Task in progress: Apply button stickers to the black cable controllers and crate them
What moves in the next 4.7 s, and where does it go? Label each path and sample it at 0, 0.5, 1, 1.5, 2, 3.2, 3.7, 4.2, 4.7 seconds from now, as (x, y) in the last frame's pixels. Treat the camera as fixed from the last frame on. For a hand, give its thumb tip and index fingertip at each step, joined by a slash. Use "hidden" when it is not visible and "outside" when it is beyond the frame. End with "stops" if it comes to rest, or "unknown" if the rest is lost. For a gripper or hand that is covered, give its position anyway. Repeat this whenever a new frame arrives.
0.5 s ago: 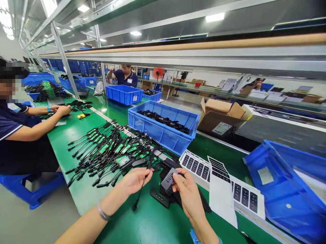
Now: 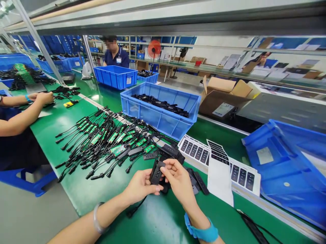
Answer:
black cable controller: (154, 176) (159, 178) outside outside stops
black controller cover with button holes: (158, 173) (159, 175) (186, 242) outside stops
black cable controller: hidden hidden hidden hidden (134, 151) (182, 195) (191, 205) outside outside
black controller cover with button holes: hidden hidden hidden hidden (182, 156) (184, 192) (191, 202) outside outside
left hand: (167, 192)/(165, 178) (161, 184)/(160, 187) outside/(183, 239) (169, 189)/(180, 171) (136, 153)/(134, 150) (191, 216)/(190, 194) (182, 214)/(189, 210) outside/(189, 231) (121, 157)/(118, 155)
right hand: (161, 166)/(163, 164) (161, 167)/(157, 171) (293, 204)/(284, 200) (177, 194)/(179, 166) (181, 155)/(178, 152) (188, 188)/(188, 181) (215, 199)/(203, 192) (233, 205)/(241, 197) (181, 170)/(178, 170)

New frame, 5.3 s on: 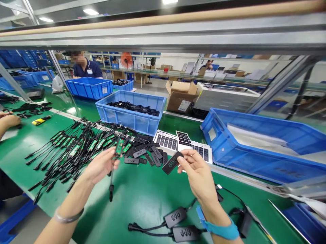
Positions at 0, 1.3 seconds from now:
black cable controller: (119, 148) (156, 171)
black controller cover with button holes: (173, 163) (156, 170)
left hand: (117, 151)/(122, 151) (155, 178)/(158, 175)
right hand: (178, 157)/(179, 154) (161, 162)/(157, 165)

